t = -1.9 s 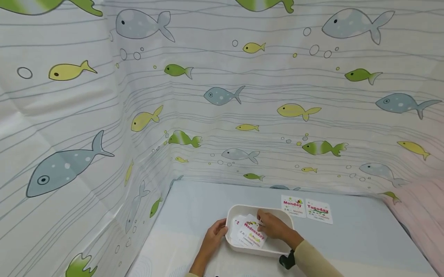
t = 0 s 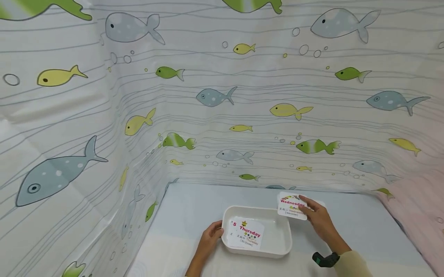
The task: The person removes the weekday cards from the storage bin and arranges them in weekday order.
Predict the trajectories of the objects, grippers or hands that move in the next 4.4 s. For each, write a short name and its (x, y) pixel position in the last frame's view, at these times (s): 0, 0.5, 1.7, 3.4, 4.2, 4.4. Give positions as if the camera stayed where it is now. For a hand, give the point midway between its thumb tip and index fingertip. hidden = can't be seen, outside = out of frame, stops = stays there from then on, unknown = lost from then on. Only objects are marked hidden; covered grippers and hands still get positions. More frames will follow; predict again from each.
Wednesday card: (292, 205) (315, 206) (340, 213) hidden (341, 215) (341, 215)
right hand: (296, 201) (319, 203) (346, 210) unknown

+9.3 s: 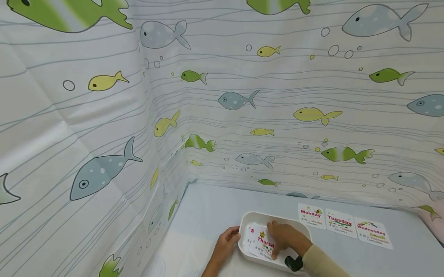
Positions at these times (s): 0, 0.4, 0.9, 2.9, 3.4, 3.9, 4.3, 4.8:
Thursday card: (266, 245) (267, 247) (267, 247) (273, 237) (303, 225) (336, 237) (333, 242) (331, 250)
right hand: (267, 247) (267, 246) (267, 246) (270, 231) (304, 221) (337, 232) (333, 238) (329, 244)

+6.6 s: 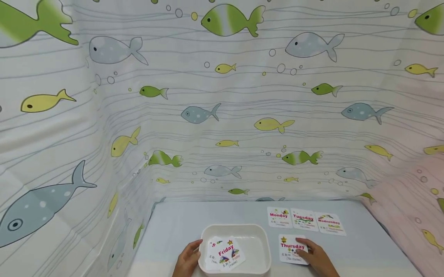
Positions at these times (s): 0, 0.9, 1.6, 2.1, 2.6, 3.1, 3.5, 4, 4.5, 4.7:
Thursday card: (293, 249) (286, 246) stops
right hand: (292, 246) (285, 248) (283, 249) (280, 248) (256, 232) (238, 237) (231, 242) (225, 249) (223, 252) (223, 253)

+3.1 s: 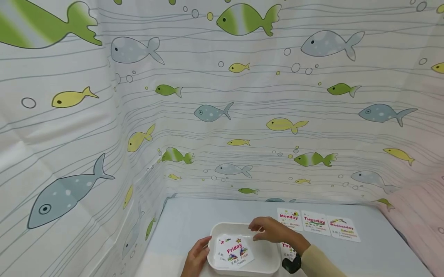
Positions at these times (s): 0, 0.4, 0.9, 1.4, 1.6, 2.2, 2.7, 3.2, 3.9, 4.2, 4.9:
Friday card: (236, 252) (236, 252) (236, 252) (235, 251) (235, 251) (235, 252) (238, 252) (241, 255) (244, 248) (244, 236) (266, 225)
right hand: (247, 236) (239, 241) (233, 247) (232, 250) (231, 250) (232, 255) (230, 254) (230, 251) (232, 237) (238, 230) (266, 222)

